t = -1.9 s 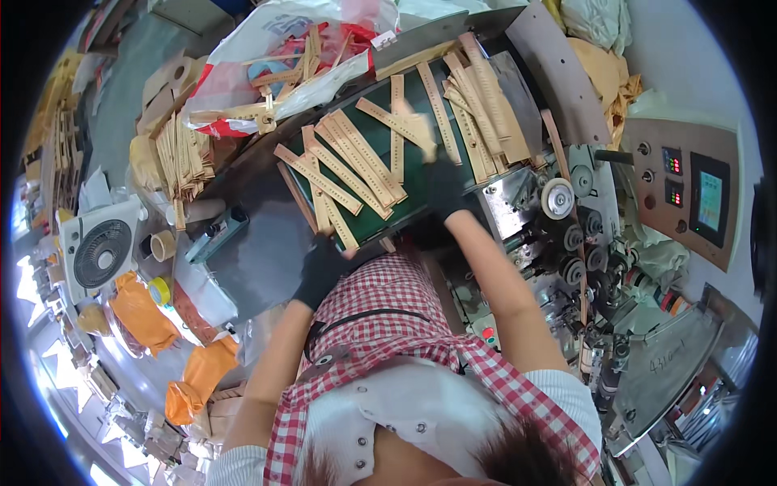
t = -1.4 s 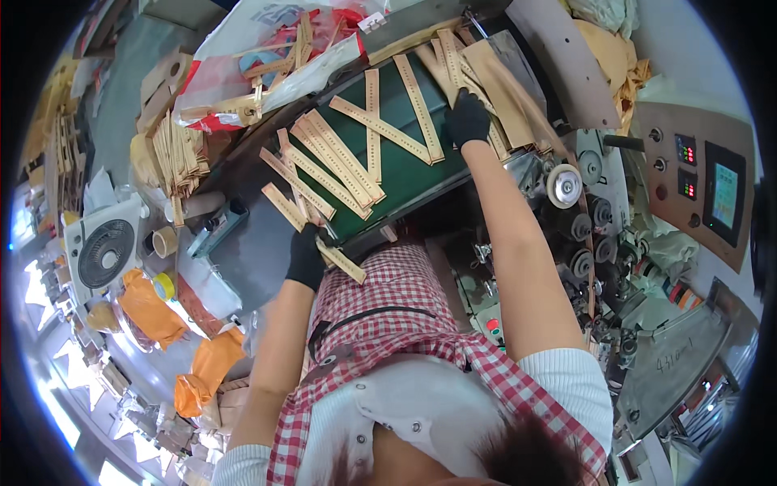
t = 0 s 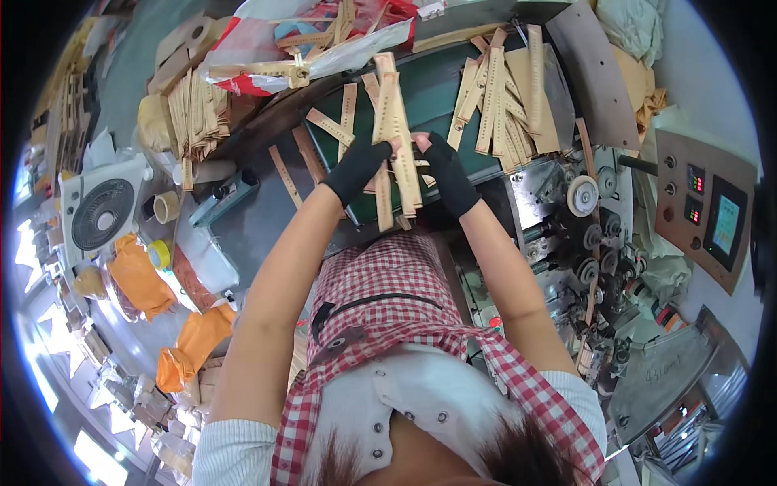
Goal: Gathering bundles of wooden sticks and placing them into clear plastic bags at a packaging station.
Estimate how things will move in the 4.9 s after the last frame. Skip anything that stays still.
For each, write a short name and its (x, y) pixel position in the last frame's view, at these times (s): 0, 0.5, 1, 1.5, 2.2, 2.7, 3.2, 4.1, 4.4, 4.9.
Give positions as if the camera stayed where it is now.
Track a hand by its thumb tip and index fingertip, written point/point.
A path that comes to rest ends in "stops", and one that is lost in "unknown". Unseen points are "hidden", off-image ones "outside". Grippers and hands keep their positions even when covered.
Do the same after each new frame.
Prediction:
bundle of paper-wrapped chopsticks: (391, 137) (391, 137) (395, 132) (378, 159) (303, 176) (293, 186) (288, 193) (259, 277) (251, 269) (260, 263)
handful of paper chopstick sleeves: (395, 143) (312, 52) hidden hidden hidden hidden hidden hidden hidden hidden
left hand: (395, 144)/(396, 146) outside/(316, 6) (379, 164)/(372, 123) (342, 157)/(324, 147) (306, 184)/(301, 185) (311, 195)/(277, 179) (302, 203)/(270, 190) (278, 260)/(250, 249) (253, 252)/(231, 245) (252, 243)/(231, 235)
right hand: (421, 138)/(412, 141) (469, 109)/(497, 92) (409, 133)/(424, 113) (475, 123)/(494, 113) (319, 209)/(322, 183) (333, 156)/(356, 147) (337, 160)/(343, 145) (284, 248)/(284, 235) (302, 209)/(312, 197) (292, 209)/(296, 200)

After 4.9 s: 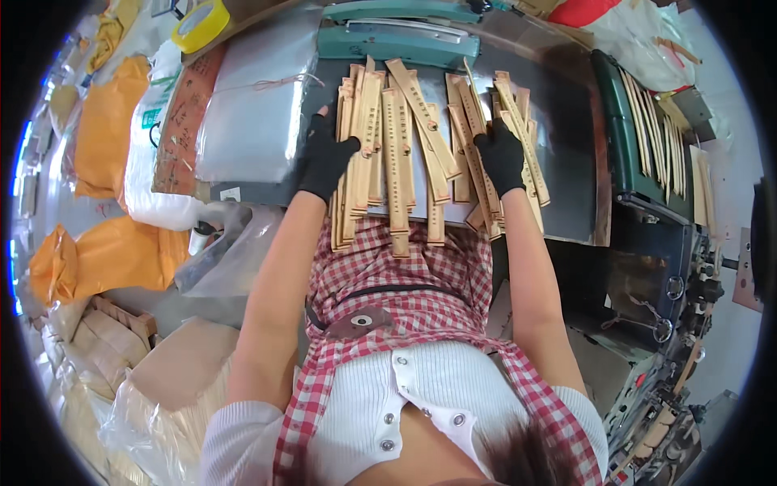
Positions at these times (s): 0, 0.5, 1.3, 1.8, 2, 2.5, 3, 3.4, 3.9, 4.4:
bundle of paper-wrapped chopsticks: (413, 152) (421, 148) (438, 142) (439, 142) (437, 145) (436, 145) (437, 147) (449, 145) (445, 154) (443, 161)
few paper-wrapped chopsticks: hidden hidden outside outside outside outside outside (385, 154) hidden hidden
left hand: (358, 139)/(328, 107) (381, 146)/(332, 103) (358, 145)/(345, 126) (356, 143)/(345, 127) (352, 143)/(341, 128) (351, 141)/(339, 127) (357, 141)/(345, 127) (397, 135)/(341, 106) (397, 141)/(349, 108) (440, 142)/(402, 116)
right hand: (480, 134)/(488, 129) (487, 135)/(488, 129) outside outside outside outside outside (518, 169)/(548, 159) (593, 100)/(599, 101) (442, 154)/(485, 132)

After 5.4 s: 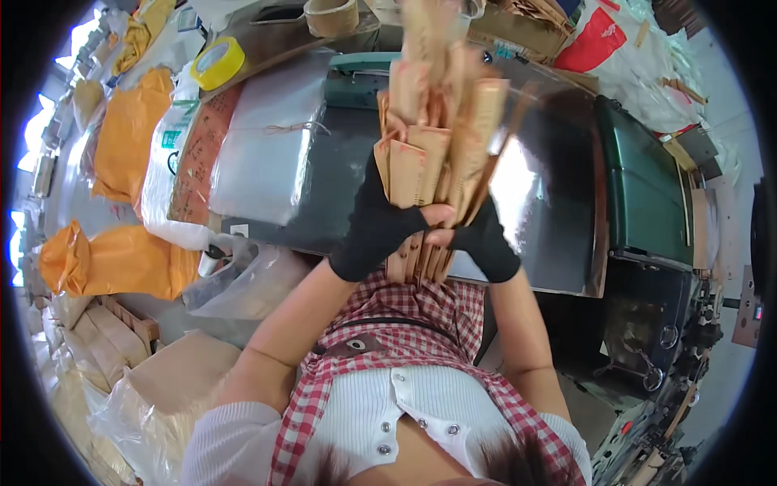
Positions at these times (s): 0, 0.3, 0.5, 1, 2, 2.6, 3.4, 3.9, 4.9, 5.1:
bundle of paper-wrapped chopsticks: (431, 152) (459, 147) (451, 116) (404, 309) (416, 175) (415, 269) (401, 267) (403, 272) (424, 268) (424, 274)
small clear plastic bag: hidden hidden hidden hidden hidden hidden (266, 158) (266, 164) (360, 181) (354, 184)
left hand: (436, 204)/(411, 150) (473, 202)/(428, 83) (445, 138)/(436, 88) (389, 300)/(405, 247) (422, 202)/(423, 127) (430, 222)/(439, 207) (268, 180)/(262, 174) (261, 179)/(258, 177) (343, 195)/(344, 189) (317, 167)/(321, 166)
right hand: (429, 239)/(446, 163) (456, 210)/(488, 97) (422, 185)/(479, 89) (432, 291)/(404, 265) (405, 213)/(465, 89) (411, 209)/(383, 172) (413, 190)/(391, 181) (414, 190)/(391, 183) (441, 188)/(424, 182) (445, 198)/(429, 190)

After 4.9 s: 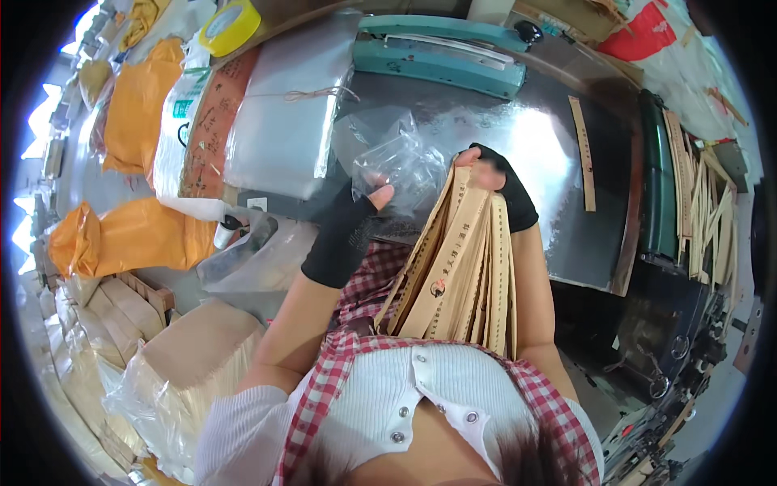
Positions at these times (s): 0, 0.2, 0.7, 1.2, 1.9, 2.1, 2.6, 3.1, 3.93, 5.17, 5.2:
bundle of paper-wrapped chopsticks: (459, 258) (457, 263) (456, 269) (461, 261) (435, 236) (422, 241) (441, 152) (478, 168) (432, 225) (430, 125) (432, 127)
small clear plastic bag: (395, 158) (387, 160) (405, 154) (434, 151) (425, 179) (419, 231) (444, 151) (485, 149) (426, 216) (430, 120) (431, 122)
teal heat sealer: (439, 57) (439, 57) (439, 57) (439, 57) (439, 57) (439, 57) (439, 57) (439, 57) (439, 57) (430, 35) (431, 35)
left hand: (376, 173)/(376, 166) (346, 139)/(350, 138) (477, 191)/(483, 179) (438, 252)/(435, 244) (403, 253)/(394, 245) (390, 291)/(386, 281) (376, 118)/(380, 101) (413, 82)/(411, 81) (346, 223)/(356, 170) (377, 106)/(394, 106) (372, 115)/(390, 115)
right hand: (484, 173)/(464, 163) (487, 183)/(468, 171) (464, 172)/(445, 137) (475, 189)/(475, 155) (477, 247)/(482, 232) (465, 296)/(466, 301) (532, 124)/(535, 117) (591, 127)/(587, 101) (468, 191)/(484, 180) (505, 52)/(530, 33) (508, 53)/(532, 35)

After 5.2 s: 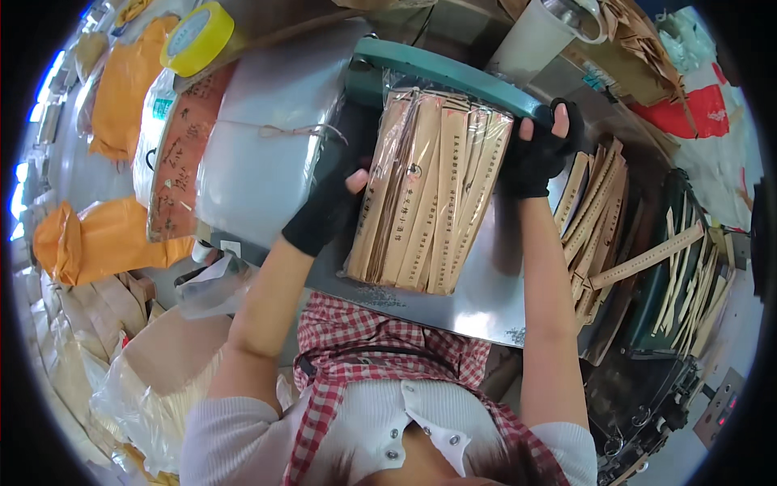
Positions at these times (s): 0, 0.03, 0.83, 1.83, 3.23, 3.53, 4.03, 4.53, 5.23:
bundle of paper-wrapped chopsticks: (427, 191) (429, 192) (371, 237) (274, 307) hidden hidden hidden hidden hidden
small clear plastic bag: (427, 185) (429, 186) (369, 235) (274, 307) hidden hidden hidden hidden hidden
bundle of paper-wrapped chopsticks: (595, 225) (595, 225) (595, 225) (595, 225) (590, 257) (593, 230) (594, 257) (594, 257) (590, 248)
paper chopstick sleeve: hidden hidden hidden hidden (549, 215) (461, 231) (501, 277) hidden hidden
teal heat sealer: (443, 79) (445, 78) (465, 96) stops
large translucent plastic sack: (218, 289) (218, 289) (218, 289) (267, 305) hidden hidden (246, 309) stops
left hand: (370, 168)/(389, 158) (363, 178)/(384, 167) (240, 253)/(235, 223) (233, 345)/(225, 320) (499, 225)/(503, 207) (401, 261)/(393, 249) (481, 321)/(467, 311) (468, 231)/(468, 215) (581, 208)/(560, 174)
right hand: (528, 115)/(562, 100) (530, 117)/(565, 104) (396, 250)/(386, 216) (288, 298)/(292, 275) (626, 264)/(638, 258) (565, 266)/(584, 259) (506, 282)/(499, 267) unknown

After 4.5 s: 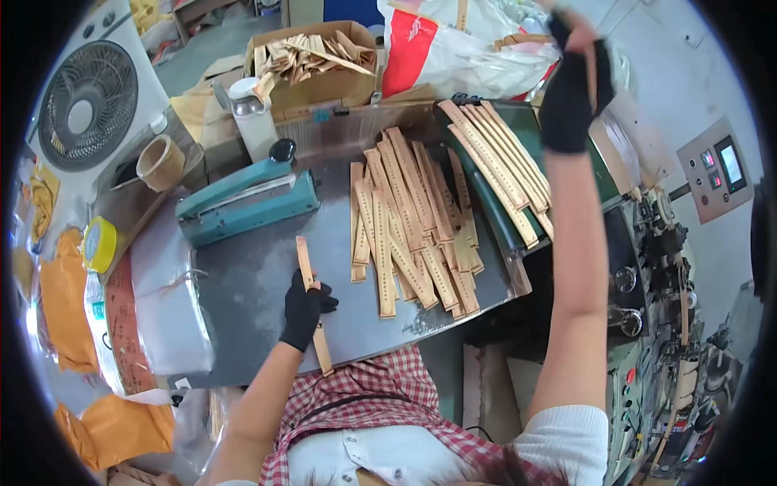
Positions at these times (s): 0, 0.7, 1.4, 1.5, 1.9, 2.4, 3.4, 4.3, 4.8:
bundle of paper-wrapped chopsticks: (410, 225) (425, 222) (414, 219) (406, 220) (400, 222) (336, 322) (298, 293) (252, 306) (258, 299)
left hand: (319, 283)/(315, 272) (385, 202)/(363, 192) (363, 206)/(353, 201) (360, 203)/(353, 204) (395, 189)/(386, 194) (268, 315)/(255, 300) (306, 309)/(291, 280) (288, 376)/(260, 298) (214, 295)/(235, 244)
right hand: (564, 35)/(559, 27) (486, 157)/(506, 157) (490, 187)/(495, 175) (449, 201)/(457, 183) (403, 211)/(424, 196) (401, 307)/(408, 294) (307, 319)/(301, 284) (265, 368)/(281, 252) (251, 330)/(274, 215)

